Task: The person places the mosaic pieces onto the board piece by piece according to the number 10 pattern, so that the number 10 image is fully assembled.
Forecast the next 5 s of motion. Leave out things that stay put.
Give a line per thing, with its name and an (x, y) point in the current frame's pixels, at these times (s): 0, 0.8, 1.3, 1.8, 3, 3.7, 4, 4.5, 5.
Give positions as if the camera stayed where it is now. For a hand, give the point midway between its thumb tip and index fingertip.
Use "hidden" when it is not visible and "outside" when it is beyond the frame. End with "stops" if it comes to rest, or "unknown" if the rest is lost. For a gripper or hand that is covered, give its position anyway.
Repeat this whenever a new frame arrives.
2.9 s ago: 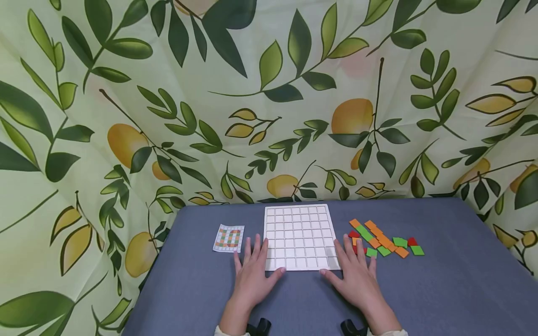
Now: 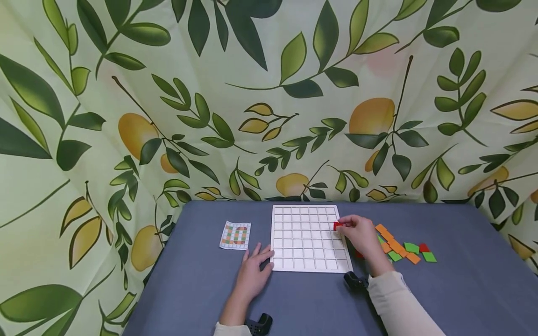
red quarter-circle tile: (338, 226) (328, 216) (322, 217) stops
orange square tile: hidden hidden hidden hidden (363, 226) (363, 226) (349, 219) (316, 217) (313, 219)
right hand: (342, 227) (330, 211) (324, 218) (325, 221) (371, 229) (369, 229) (352, 222) (317, 220) (315, 221)

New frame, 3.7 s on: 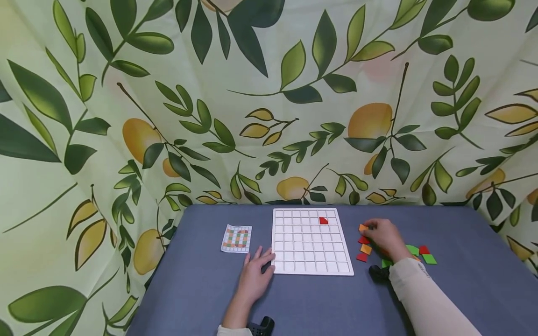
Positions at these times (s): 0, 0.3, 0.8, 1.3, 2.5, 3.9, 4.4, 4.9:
orange square tile: (363, 229) (349, 221) (316, 220) stops
right hand: (369, 232) (352, 224) (317, 222) (316, 223) (371, 230) (368, 248) (369, 249) (370, 252)

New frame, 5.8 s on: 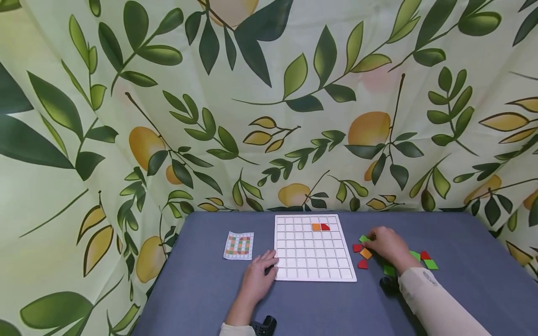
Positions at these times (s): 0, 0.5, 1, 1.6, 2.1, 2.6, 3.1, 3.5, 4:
green square tile: (364, 239) (335, 233) (326, 234) stops
right hand: (371, 245) (339, 237) (330, 238) (330, 238) (354, 239) (371, 256) (373, 258) (371, 257) (366, 252)

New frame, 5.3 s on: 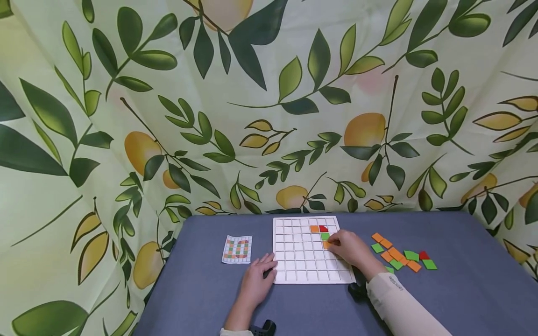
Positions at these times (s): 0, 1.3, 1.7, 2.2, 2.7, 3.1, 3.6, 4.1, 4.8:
green square tile: (377, 247) (377, 247) (373, 250) (367, 248) (333, 252) stops
right hand: (332, 248) (382, 251) (378, 252) (372, 252) (336, 258) (332, 257) (332, 258) (350, 253) (358, 256)

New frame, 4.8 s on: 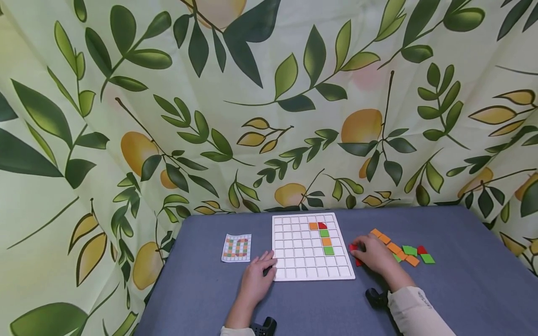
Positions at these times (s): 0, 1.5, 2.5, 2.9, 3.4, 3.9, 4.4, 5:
red quarter-circle tile: (353, 247) (330, 260) stops
orange square tile: (376, 232) (376, 232) (376, 232) (375, 234) (364, 242) (350, 244) (321, 260) (320, 261)
right hand: (356, 252) (333, 262) (351, 256) (375, 242) (367, 250) (353, 253) (326, 267) (325, 264)

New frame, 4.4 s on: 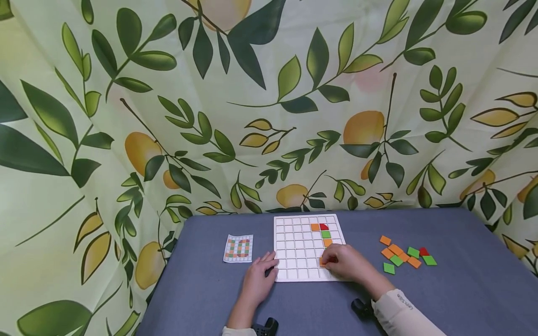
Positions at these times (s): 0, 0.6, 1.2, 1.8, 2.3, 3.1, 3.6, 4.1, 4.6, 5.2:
red quarter-circle tile: hidden hidden hidden (358, 264) (355, 255) (312, 262) stops
right hand: (328, 268) (326, 265) (345, 262) (365, 269) (357, 261) (313, 263) (311, 266) (313, 266) (316, 265) (365, 246)

